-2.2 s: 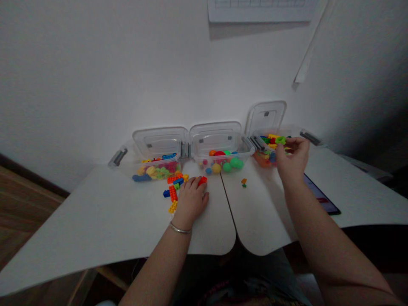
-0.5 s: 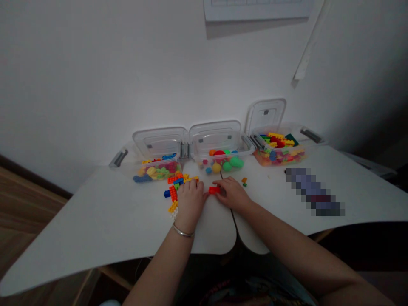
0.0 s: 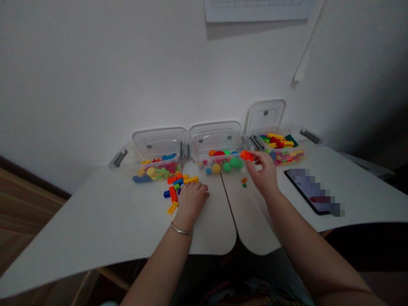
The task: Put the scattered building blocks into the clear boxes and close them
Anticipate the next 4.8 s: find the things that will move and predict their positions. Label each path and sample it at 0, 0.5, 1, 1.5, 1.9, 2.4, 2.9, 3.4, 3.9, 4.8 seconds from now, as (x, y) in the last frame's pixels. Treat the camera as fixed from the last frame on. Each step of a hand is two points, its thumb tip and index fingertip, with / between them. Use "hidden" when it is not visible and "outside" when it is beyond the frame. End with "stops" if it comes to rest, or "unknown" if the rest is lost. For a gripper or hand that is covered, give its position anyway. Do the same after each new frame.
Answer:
orange block: (247, 156) (288, 140) (290, 145) stops
small white block: hidden (210, 189) (209, 186) (204, 182) (213, 187) (226, 171) (294, 135) (294, 137) hidden hidden
long blue block: hidden hidden hidden hidden hidden hidden (210, 190) (211, 191) (214, 193) (229, 178)
long yellow block: (191, 180) (191, 180) (191, 180) (191, 180) (191, 180) (191, 180) (191, 180) (191, 180) (191, 180) (200, 178)
left hand: (206, 194)/(206, 191) (206, 194)/(212, 190) (205, 192)/(212, 186) (208, 191)/(206, 177) (201, 193)/(199, 184) (207, 194)/(207, 192) (209, 196)/(216, 189) (207, 195)/(210, 185) (211, 196)/(211, 190) (206, 193)/(204, 180)
right hand: (247, 161)/(246, 154) (289, 142)/(289, 141) (281, 141)/(280, 138) (212, 196)/(202, 192) (213, 192)/(208, 185) (225, 175)/(223, 168) (292, 137)/(290, 130) (288, 139)/(286, 131) (217, 197)/(212, 189) (231, 182)/(227, 175)

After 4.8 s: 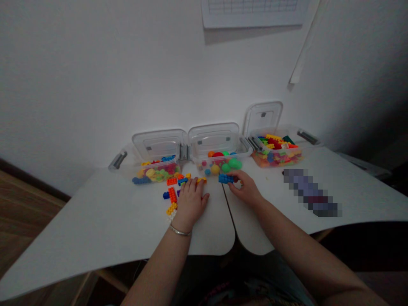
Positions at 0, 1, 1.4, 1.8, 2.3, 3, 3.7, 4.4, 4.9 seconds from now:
long blue block: (228, 178) (287, 138) (290, 139) stops
long yellow block: (200, 179) (209, 191) (209, 194) (210, 192) (213, 192) (236, 164) (287, 140) hidden hidden
blue block: (182, 181) (182, 181) (182, 181) (182, 181) (182, 181) hidden hidden (196, 182) (209, 188)
small lime green block: (177, 188) (177, 188) (177, 188) (177, 188) (177, 188) hidden hidden (195, 187) (205, 189)
left hand: (206, 194)/(204, 181) (205, 194)/(209, 187) (204, 195)/(209, 188) (208, 196)/(209, 187) (211, 196)/(211, 191) (201, 189)/(197, 184) (201, 191)/(202, 188) (199, 191)/(195, 179) (206, 194)/(208, 184)
right hand: (230, 183)/(227, 176) (287, 142)/(285, 142) (279, 141)/(277, 137) (222, 186)/(218, 183) (214, 194)/(212, 190) (239, 169)/(238, 165) (287, 139)/(290, 133) (219, 182)/(213, 179) (212, 192)/(210, 186)

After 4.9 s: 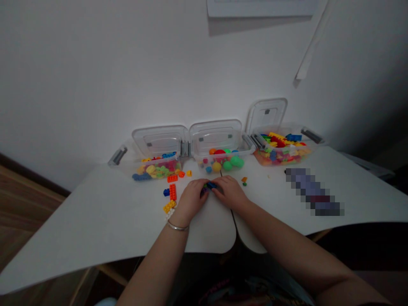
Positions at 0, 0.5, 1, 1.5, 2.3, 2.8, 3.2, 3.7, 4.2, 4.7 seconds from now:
blue block: (211, 185) (215, 188) (224, 177) (291, 131) hidden hidden hidden hidden hidden hidden
small lime green block: (205, 187) (205, 185) (205, 184) (206, 184) (209, 183) (210, 187) (216, 191) (266, 143) (282, 143) (282, 144)
right hand: (212, 189)/(211, 184) (219, 191)/(215, 189) (224, 181)/(221, 175) (288, 138)/(290, 136) (223, 183)/(217, 181) (212, 190)/(207, 186) (214, 191)/(210, 190) (263, 144)/(263, 139) (282, 142)/(286, 133) (217, 186)/(212, 182)

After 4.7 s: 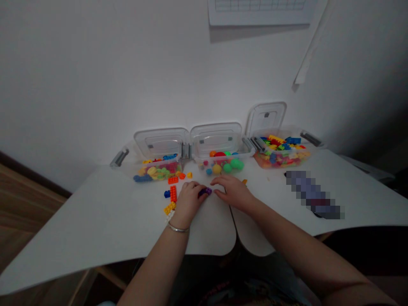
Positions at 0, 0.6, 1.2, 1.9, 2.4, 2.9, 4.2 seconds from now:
purple block: (208, 191) (216, 191) (254, 157) (287, 141) hidden hidden hidden
dark purple block: (201, 193) (202, 192) (205, 191) (206, 190) (209, 189) (210, 192) (283, 139)
red block: hidden (199, 195) (201, 194) (201, 192) (201, 194) (202, 192) (206, 188)
right hand: (217, 188)/(212, 184) (215, 192)/(211, 189) (253, 161)/(250, 153) (285, 140)/(283, 134) (226, 186)/(216, 182) (215, 197)/(207, 189) (287, 138)/(287, 134)

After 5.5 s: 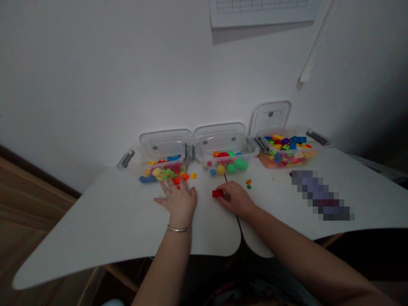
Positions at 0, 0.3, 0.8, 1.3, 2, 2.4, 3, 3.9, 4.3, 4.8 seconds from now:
red block: (218, 193) (218, 192) (236, 174) (289, 133) (280, 138) (280, 138) (280, 138) hidden hidden hidden
orange block: (177, 181) (183, 181) (209, 184) (211, 183) (211, 183) (213, 190) (246, 164) (277, 143) stops
long orange block: hidden hidden hidden (200, 190) (202, 189) (203, 192) (202, 189) (204, 186) (205, 187) (215, 193)
small orange block: (186, 177) (189, 176) (195, 172) stops
left hand: (192, 188)/(183, 180) (197, 190)/(190, 181) (207, 189)/(212, 188) (203, 190)/(194, 180) (204, 189)/(205, 184) (205, 192)/(206, 184) (203, 189)/(202, 186) (205, 188)/(205, 182) (205, 190)/(206, 185) (211, 193)/(213, 189)
right hand: (219, 198)/(216, 192) (220, 196)/(217, 191) (239, 177)/(236, 171) (293, 137)/(293, 133) (222, 186)/(216, 178) (214, 192)/(210, 189) (246, 168)/(245, 161) (279, 140)/(279, 132) (217, 196)/(209, 182) (219, 190)/(215, 190)

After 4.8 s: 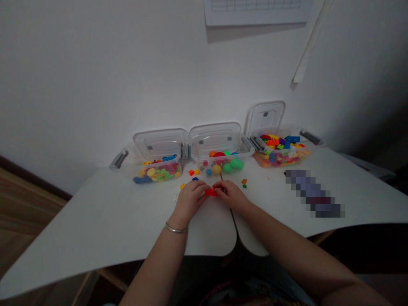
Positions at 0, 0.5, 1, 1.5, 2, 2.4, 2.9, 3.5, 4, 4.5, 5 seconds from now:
long orange block: (211, 193) (218, 185) (283, 127) (274, 139) stops
yellow block: hidden hidden hidden hidden (195, 192) (194, 188) (205, 191) (246, 159) (292, 140) (290, 142) (290, 142)
white block: hidden hidden hidden hidden hidden hidden (197, 193) (193, 190) (197, 188) (200, 189) (207, 193)
left hand: (207, 193)/(210, 189) (201, 190)/(204, 179) (193, 189)/(194, 179) (191, 188)/(187, 178) (198, 192)/(198, 180) (195, 193)/(192, 184) (198, 197)/(202, 184) (195, 192)/(195, 187) (200, 191)/(198, 183) (203, 192)/(201, 184) (206, 197)/(206, 187)
right hand: (216, 190)/(211, 189) (219, 187)/(217, 184) (282, 133)/(285, 129) (278, 137)/(279, 128) (216, 186)/(210, 182) (211, 192)/(205, 184) (211, 194)/(204, 186) (247, 164)/(250, 156) (293, 141)/(298, 141) (253, 157)/(250, 152) (209, 197)/(206, 192)

